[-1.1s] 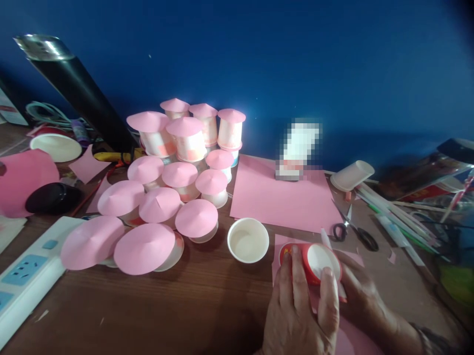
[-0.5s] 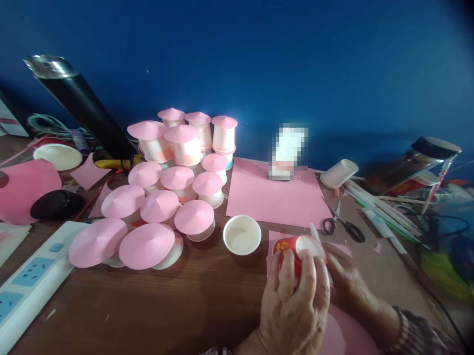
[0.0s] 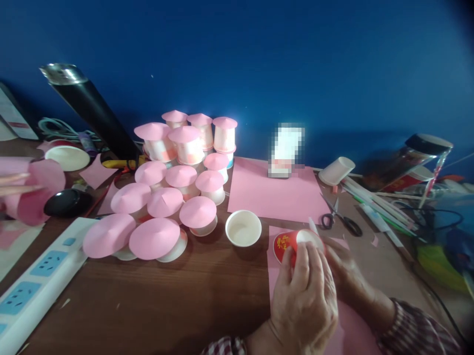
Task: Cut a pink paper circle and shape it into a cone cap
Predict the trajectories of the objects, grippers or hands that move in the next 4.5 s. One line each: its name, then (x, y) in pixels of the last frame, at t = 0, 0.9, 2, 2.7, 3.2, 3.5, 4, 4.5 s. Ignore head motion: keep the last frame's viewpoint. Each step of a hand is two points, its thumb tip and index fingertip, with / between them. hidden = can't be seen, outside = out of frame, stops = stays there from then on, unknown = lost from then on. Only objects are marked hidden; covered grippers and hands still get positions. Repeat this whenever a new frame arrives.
white marker pen: (314, 230) (373, 221) (282, 210) (277, 213) (282, 212) (290, 210) (306, 216) (337, 237)
left hand: (325, 274)/(321, 250) (322, 270)/(318, 249) (318, 273)/(318, 251) (319, 271)/(318, 251) (319, 272)/(318, 250) (320, 272)/(318, 250) (320, 273)/(317, 249) (311, 274)/(322, 248)
right hand: (312, 261)/(305, 245) (354, 223)/(351, 219) (277, 211)/(281, 217) (274, 214)/(278, 220) (278, 213)/(282, 219) (286, 210)/(288, 217) (303, 214)/(306, 218) (327, 235)/(325, 238)

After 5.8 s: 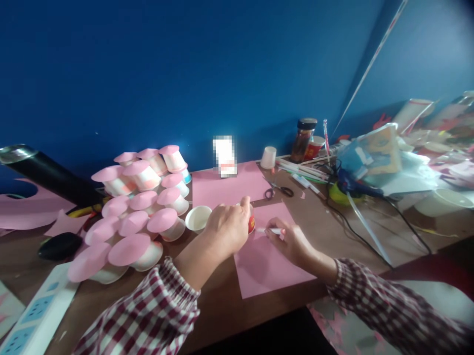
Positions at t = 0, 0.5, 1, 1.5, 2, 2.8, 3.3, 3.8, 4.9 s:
red paper cup: (250, 222) (251, 226) (243, 233) (232, 237) (232, 237) (237, 236) (240, 234) (242, 233) (246, 232)
white marker pen: (271, 231) (270, 238) (235, 264) (274, 282) (219, 259) hidden hidden hidden (243, 254)
left hand: (242, 215)/(246, 200) (239, 218)/(247, 200) (243, 222)/(247, 213) (241, 226)/(246, 222) (239, 229)/(244, 223) (238, 232)/(240, 229) (237, 232)/(241, 227) (243, 232)/(243, 222) (238, 223)/(243, 220)
right hand: (269, 232)/(269, 233) (269, 240)/(267, 239) (240, 274)/(233, 267) (265, 286)/(260, 275) (217, 253)/(221, 250) (221, 241)/(224, 242) (222, 237)/(224, 241) (223, 240)/(224, 243) (248, 253)/(237, 250)

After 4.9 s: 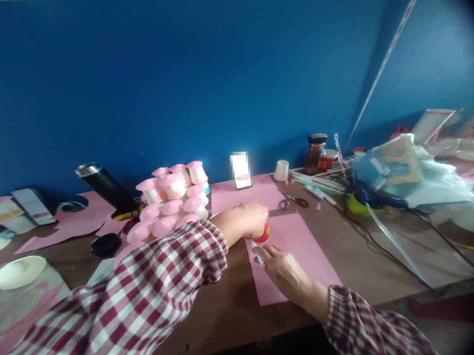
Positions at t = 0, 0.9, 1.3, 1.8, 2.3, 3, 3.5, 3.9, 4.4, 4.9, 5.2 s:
red paper cup: (263, 234) (263, 233) (264, 232) (263, 232) (262, 231) (267, 202) (308, 192) (313, 193) stops
white marker pen: (260, 259) (278, 245) (281, 244) (296, 236) (297, 234) (318, 226) (349, 209) (339, 214) (326, 219) (327, 221) hidden
left hand: (256, 227)/(259, 225) (256, 225)/(259, 226) (255, 225)/(259, 227) (255, 224)/(258, 226) (260, 225)/(262, 225) (269, 199)/(265, 198) (311, 185)/(309, 187) (298, 171)/(294, 177) (250, 255)/(239, 245) (247, 255)/(242, 251) (244, 254)/(241, 253)
right hand: (264, 259)/(254, 255) (277, 247)/(269, 245) (280, 244)/(274, 247) (294, 237)/(289, 236) (296, 236)/(292, 233) (314, 226)/(311, 220) (349, 222)/(344, 209) (337, 229)/(334, 213) (335, 230)/(330, 215) (336, 230)/(332, 217) (322, 227)/(316, 213)

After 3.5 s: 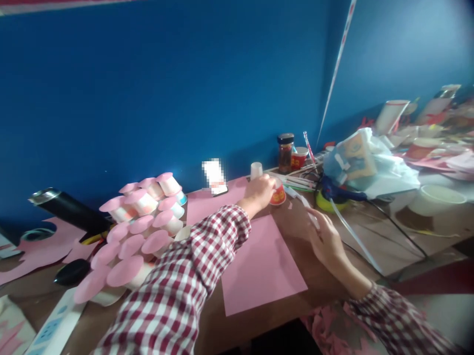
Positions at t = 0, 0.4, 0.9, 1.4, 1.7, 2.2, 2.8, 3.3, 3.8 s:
white marker pen: (308, 209) (300, 215) (293, 220) (294, 221) hidden hidden hidden hidden (293, 227)
black-handled scissors: (257, 206) (257, 206) (257, 206) (257, 206) (257, 206) (257, 206) (257, 208) (243, 205) (239, 208)
left hand: (275, 189)/(274, 190) (256, 178)/(256, 183) (219, 265)/(209, 256) (217, 266)/(212, 262) (214, 265)/(212, 264) (212, 269)/(213, 269) (211, 269)/(212, 266) stops
right hand: (309, 222)/(305, 209) (300, 230)/(297, 214) (301, 229)/(297, 215) (303, 229)/(300, 216) (288, 228)/(283, 215) (255, 208)/(258, 201) (256, 203)/(259, 196) (250, 203)/(250, 198) (295, 222)/(298, 220)

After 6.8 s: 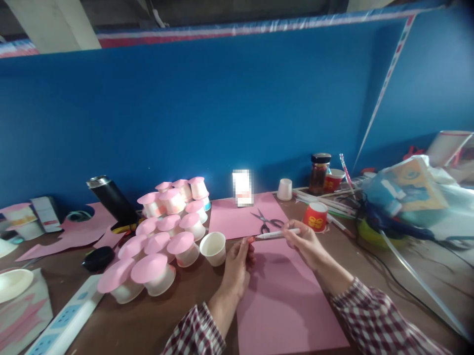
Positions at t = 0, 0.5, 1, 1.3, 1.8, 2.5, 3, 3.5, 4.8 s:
white marker pen: (278, 235) (276, 237) (275, 240) (274, 243) (293, 219) stops
small orange pen cap: (250, 240) (252, 241) (255, 245) (255, 247) (289, 212) (293, 210) stops
black-handled scissors: (267, 222) (267, 222) (267, 222) (267, 222) (267, 222) (264, 223) (280, 223) (277, 223) (269, 232)
pink paper sheet: (283, 294) (283, 294) (283, 294) (283, 294) (283, 294) (281, 289) (267, 322) stops
white open paper cup: (213, 248) (213, 248) (213, 248) (213, 248) (213, 248) (213, 248) (213, 248) (213, 248) (215, 223)
left hand: (248, 237)/(252, 239) (249, 238)/(255, 241) (253, 242)/(257, 244) (253, 242)/(257, 246) (258, 243)/(257, 240) (277, 308)/(275, 285) (230, 348)/(211, 312) (229, 345)/(212, 315) (220, 231)/(213, 208)
right hand: (283, 229)/(286, 232) (280, 233)/(282, 235) (276, 238)/(278, 241) (275, 241)/(276, 245) (293, 225)/(291, 218) (266, 229)/(270, 229) (281, 229)/(276, 221) (273, 237)/(272, 224) (269, 245)/(265, 233)

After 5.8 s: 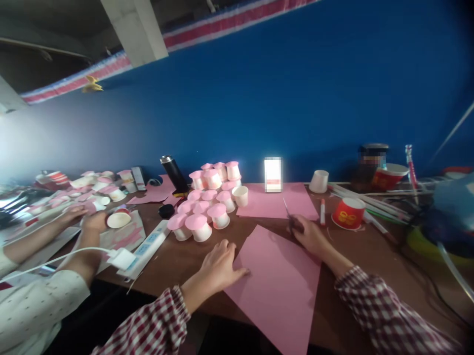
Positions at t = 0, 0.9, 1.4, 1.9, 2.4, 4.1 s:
black-handled scissors: (291, 218) (293, 220) (295, 221) (297, 217) (302, 217) (316, 239)
pink paper sheet: (278, 280) (278, 280) (265, 291) (269, 270) (269, 259) (242, 240)
left hand: (248, 269)/(237, 254) outside/(256, 273) (236, 300)/(250, 296) (239, 274)/(255, 273) (236, 243)/(237, 229) (221, 232)/(222, 229)
right hand: (289, 227)/(286, 217) (289, 228)/(288, 218) (287, 227)/(288, 218) (295, 220)/(288, 220) (293, 221)/(293, 215) (314, 248)/(303, 241)

